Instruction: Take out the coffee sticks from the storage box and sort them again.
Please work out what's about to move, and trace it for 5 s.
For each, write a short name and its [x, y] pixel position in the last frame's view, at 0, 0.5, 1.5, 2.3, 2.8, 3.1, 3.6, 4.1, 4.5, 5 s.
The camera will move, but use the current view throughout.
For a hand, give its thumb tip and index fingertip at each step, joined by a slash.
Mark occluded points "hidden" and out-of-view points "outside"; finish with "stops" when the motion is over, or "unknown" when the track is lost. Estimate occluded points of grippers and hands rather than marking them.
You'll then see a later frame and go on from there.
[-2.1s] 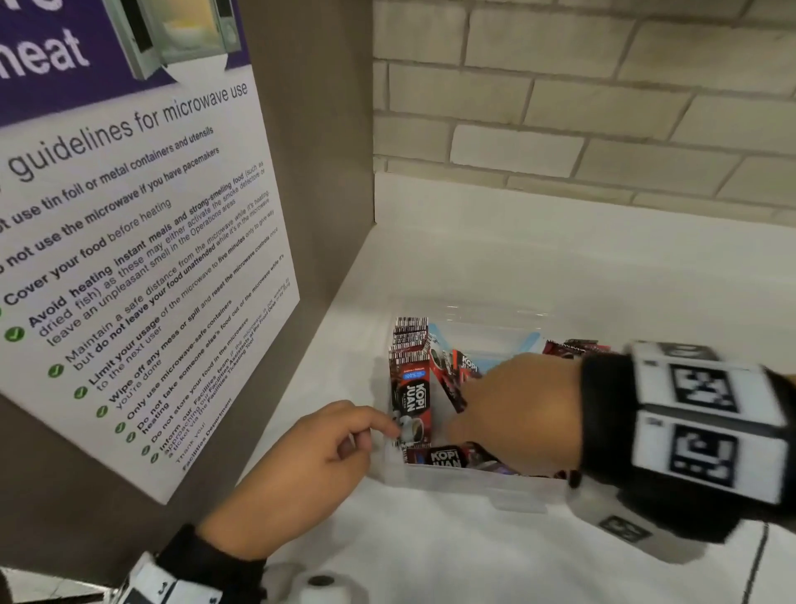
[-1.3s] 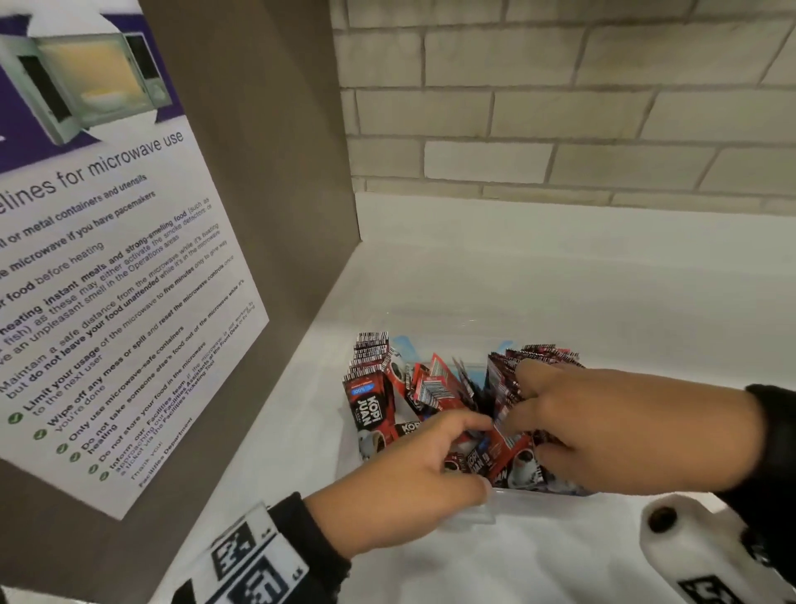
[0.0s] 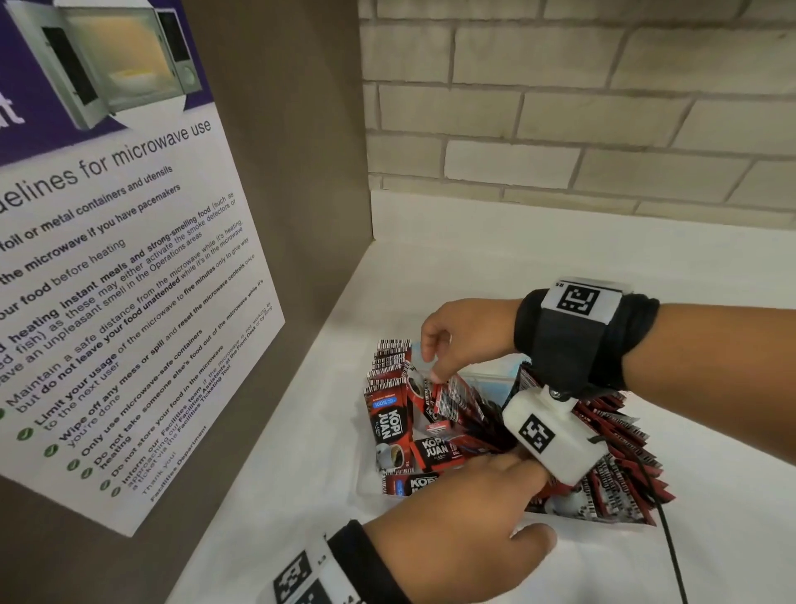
small bunch of red coffee sticks: [438, 458] [438, 458] [476, 466] [488, 461] [481, 424] [408, 399] [402, 387] [363, 384] [366, 383] [358, 339]
red Kopi Juan coffee stick: hidden hidden [535, 418] [526, 413] [532, 415] [533, 415] [531, 329] [397, 402] [424, 356] [407, 440]
left hand: [562, 520]/[569, 454] [553, 517]/[565, 447] [462, 452]/[460, 456] [470, 470]/[475, 442] [471, 422]/[469, 421] [434, 360]/[454, 360] [409, 342]/[431, 330] [414, 418]/[411, 352] [393, 422]/[397, 342] [383, 355]/[373, 322]
right hand: [425, 377]/[423, 362] [406, 385]/[416, 373] [534, 420]/[522, 438] [527, 413]/[521, 431] [544, 430]/[507, 417] [541, 419]/[517, 420] [524, 270]/[507, 259] [416, 337]/[427, 307] [427, 345]/[449, 332] [413, 451]/[413, 397]

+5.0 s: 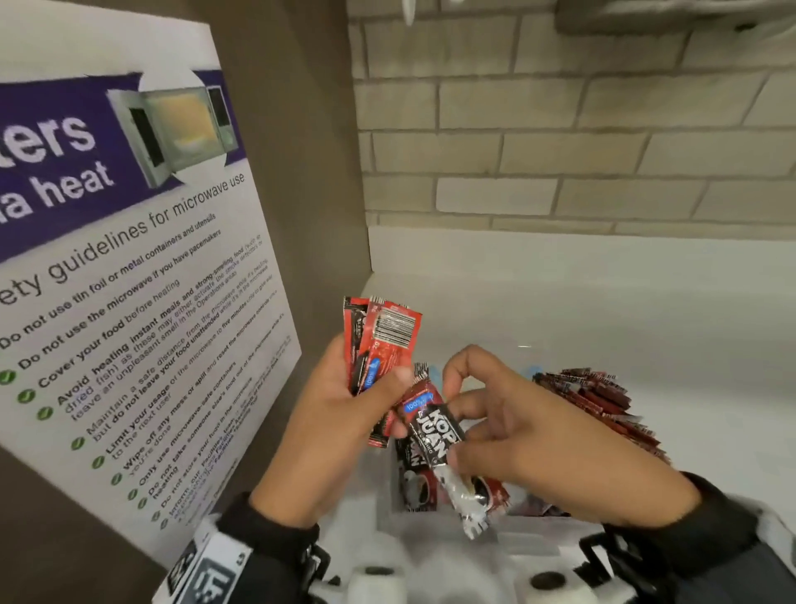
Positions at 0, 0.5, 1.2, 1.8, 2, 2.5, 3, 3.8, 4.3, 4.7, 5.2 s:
small bunch of red coffee sticks: [381, 361] [394, 352] [377, 384] [366, 389] [377, 386] [351, 380] [370, 368] [375, 373] [382, 394] [391, 378] [362, 375]
red Kopi Juan coffee stick: [440, 448] [423, 358] [463, 391] [496, 331] [450, 420] [461, 394] [466, 392] [483, 368] [483, 350] [458, 382] [466, 382]
red Kopi Juan coffee stick: hidden hidden hidden hidden hidden hidden [389, 372] [422, 373] [425, 428] [446, 438] [463, 395]
red Kopi Juan coffee stick: hidden hidden [438, 353] [445, 425] [437, 447] [461, 394] hidden hidden hidden hidden hidden
left hand: [411, 371]/[398, 342] [411, 390]/[413, 335] [411, 369]/[406, 338] [411, 406]/[396, 359] [416, 408]/[409, 352] [358, 344]/[383, 335] [386, 361]/[382, 329] [415, 410]/[419, 372] [398, 451]/[420, 408] [416, 437]/[425, 382] [372, 378]/[404, 339]
right hand: [446, 459]/[443, 407] [378, 368]/[397, 370] [442, 340]/[442, 358] [467, 322]/[467, 327] [419, 451]/[426, 420] [449, 360]/[440, 336] [458, 366]/[436, 360] [450, 350]/[448, 334] [478, 376]/[475, 288] [447, 408]/[418, 384] [443, 406]/[425, 370]

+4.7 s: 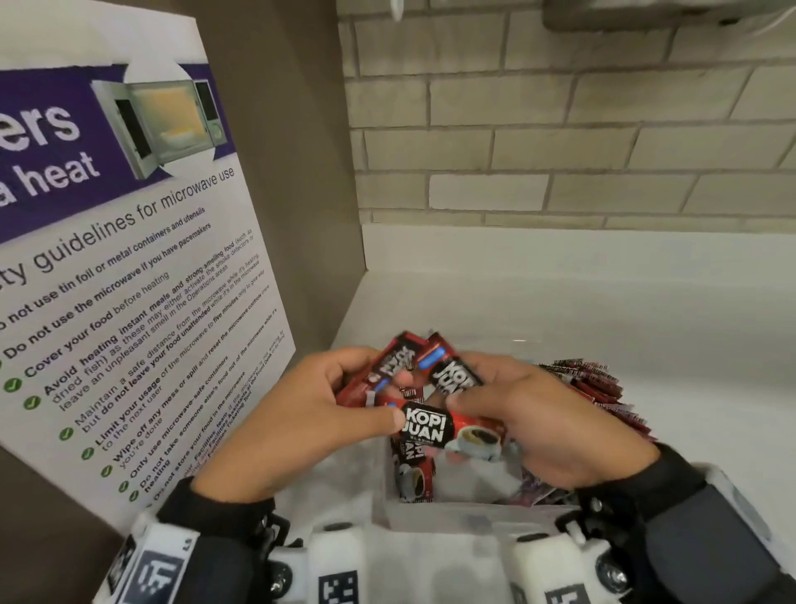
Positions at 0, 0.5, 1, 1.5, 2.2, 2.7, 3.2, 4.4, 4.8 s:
small bunch of red coffee sticks: [383, 370] [354, 368] [409, 360] [439, 375] [385, 387] [359, 380] [318, 379] [343, 428] [355, 418]
red Kopi Juan coffee stick: [450, 374] [458, 373] [466, 367] hidden hidden hidden hidden hidden hidden
red Kopi Juan coffee stick: hidden hidden hidden [440, 382] [393, 400] [418, 382] [412, 457] [394, 454] [399, 442]
red Kopi Juan coffee stick: [438, 428] [455, 385] [461, 376] hidden hidden [367, 389] [325, 388] [347, 440] [359, 432]
left hand: [408, 427]/[417, 373] [364, 370]/[396, 331] [421, 404]/[412, 322] [446, 408]/[451, 334] [405, 390]/[411, 350] [369, 371]/[384, 350] [325, 373]/[333, 350] [351, 423]/[363, 403] [363, 415]/[376, 387]
right hand: [439, 399]/[410, 376] [435, 397]/[417, 362] [446, 350]/[415, 334] [416, 372]/[415, 348] [380, 397]/[403, 321] [428, 375]/[448, 370] [430, 444]/[422, 436] [365, 478]/[428, 523] [369, 468]/[396, 496]

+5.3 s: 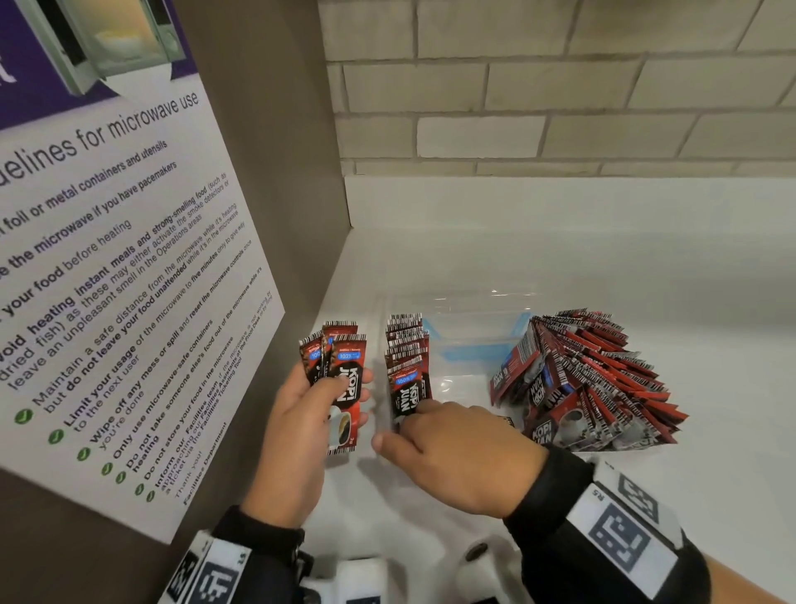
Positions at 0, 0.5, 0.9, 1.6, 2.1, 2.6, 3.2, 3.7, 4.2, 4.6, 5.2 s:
small bunch of red coffee sticks: [340, 380] [354, 379] [337, 375] [325, 374] [352, 385] [312, 377] [359, 365] [412, 373] [414, 426] [415, 424] [427, 431]
red Kopi Juan coffee stick: [407, 395] [415, 419] [415, 419] hidden hidden hidden hidden hidden hidden hidden hidden
red Kopi Juan coffee stick: [346, 392] [370, 392] [444, 345] [413, 413] [415, 424] hidden hidden hidden hidden hidden hidden
red Kopi Juan coffee stick: hidden hidden [341, 374] [332, 376] [381, 367] [417, 408] [414, 418] [416, 440] hidden hidden hidden
left hand: [347, 377]/[369, 361] [375, 373]/[373, 350] [349, 356]/[367, 349] [343, 357]/[344, 352] [400, 382]/[395, 356] [313, 359]/[328, 344] [371, 357]/[377, 331] [424, 379]/[406, 329] [359, 369]/[368, 352] [364, 371]/[373, 359] [427, 395]/[457, 380]
right hand: [369, 430]/[407, 456] [428, 354]/[428, 335] [451, 308]/[457, 300] [406, 400]/[418, 351] [385, 333]/[389, 313] [422, 364]/[425, 361] [401, 394]/[399, 357] [414, 330]/[412, 325] [409, 399]/[406, 389] [395, 401]/[410, 352] [500, 458]/[463, 441]

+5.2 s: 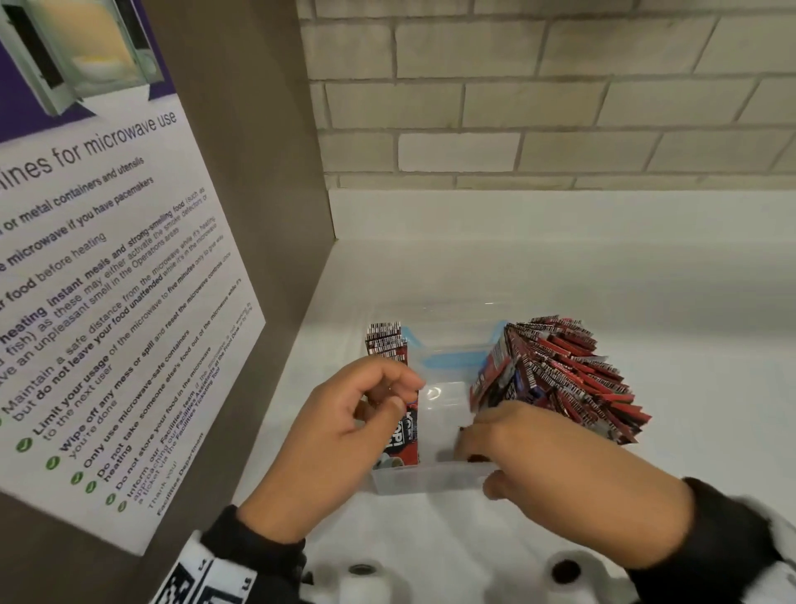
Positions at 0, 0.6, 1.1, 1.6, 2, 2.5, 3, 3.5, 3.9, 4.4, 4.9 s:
red Kopi Juan coffee stick: hidden [573, 376] [645, 345] [626, 341] [628, 384] [643, 449] [667, 449] [675, 442] [683, 452] [719, 384] [769, 376]
small bunch of red coffee sticks: hidden hidden [506, 351] [507, 342] [511, 342] [500, 346] [499, 341] [505, 340] [486, 343] [463, 336] [502, 323]
left hand: [401, 401]/[429, 385] [494, 381]/[496, 316] [509, 367]/[517, 329] [511, 356]/[522, 320] [506, 353]/[531, 317] [492, 350]/[516, 321] [489, 344]/[514, 320] [495, 349]/[519, 315] [474, 330]/[499, 297] [450, 320]/[460, 282] [484, 313]/[518, 268]
right hand: [475, 462]/[439, 446] [593, 340]/[567, 331] [657, 318]/[637, 303] [636, 313]/[621, 297] [622, 331]/[598, 326] [550, 360]/[500, 356] [567, 364]/[504, 346] [578, 357]/[518, 341] [581, 379]/[514, 380] [631, 325]/[586, 334] [700, 308]/[655, 319]

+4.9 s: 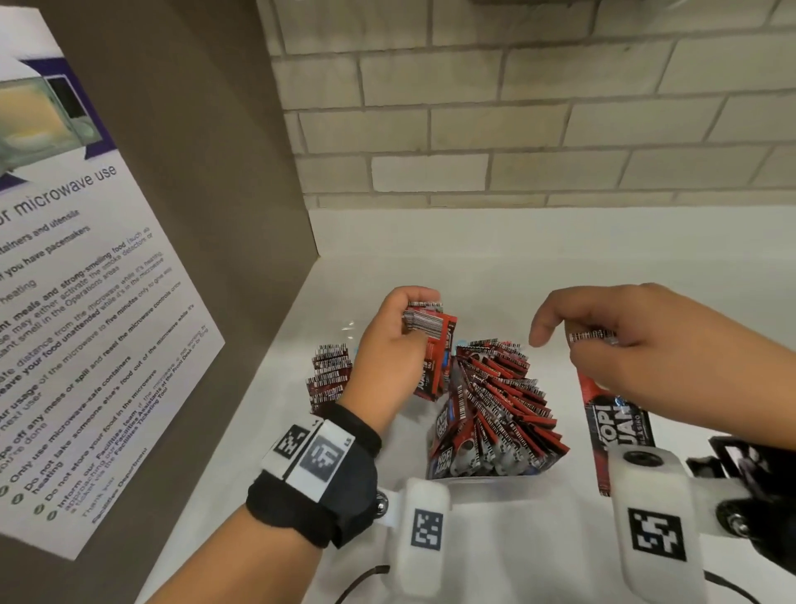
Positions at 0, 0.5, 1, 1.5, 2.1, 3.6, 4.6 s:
red Kopi Juan coffee stick: [613, 417] [555, 370] [376, 387] [315, 388] [302, 419] [357, 364] [326, 406]
small bunch of red coffee sticks: [430, 349] [404, 344] [353, 356] [280, 381] [240, 378] [231, 381] [245, 351]
red Kopi Juan coffee stick: hidden hidden hidden hidden hidden [315, 352] [317, 446]
left hand: [417, 338]/[444, 297] [392, 329]/[405, 282] [365, 341]/[361, 290] [321, 423]/[356, 376] [277, 358]/[291, 369] [296, 404]/[286, 377] [293, 354]/[280, 350]
right hand: [578, 346]/[534, 356] [541, 299]/[519, 296] [374, 331]/[366, 291] [321, 332]/[311, 293] [302, 427]/[295, 397] [329, 331]/[310, 329] [287, 450]/[282, 436]

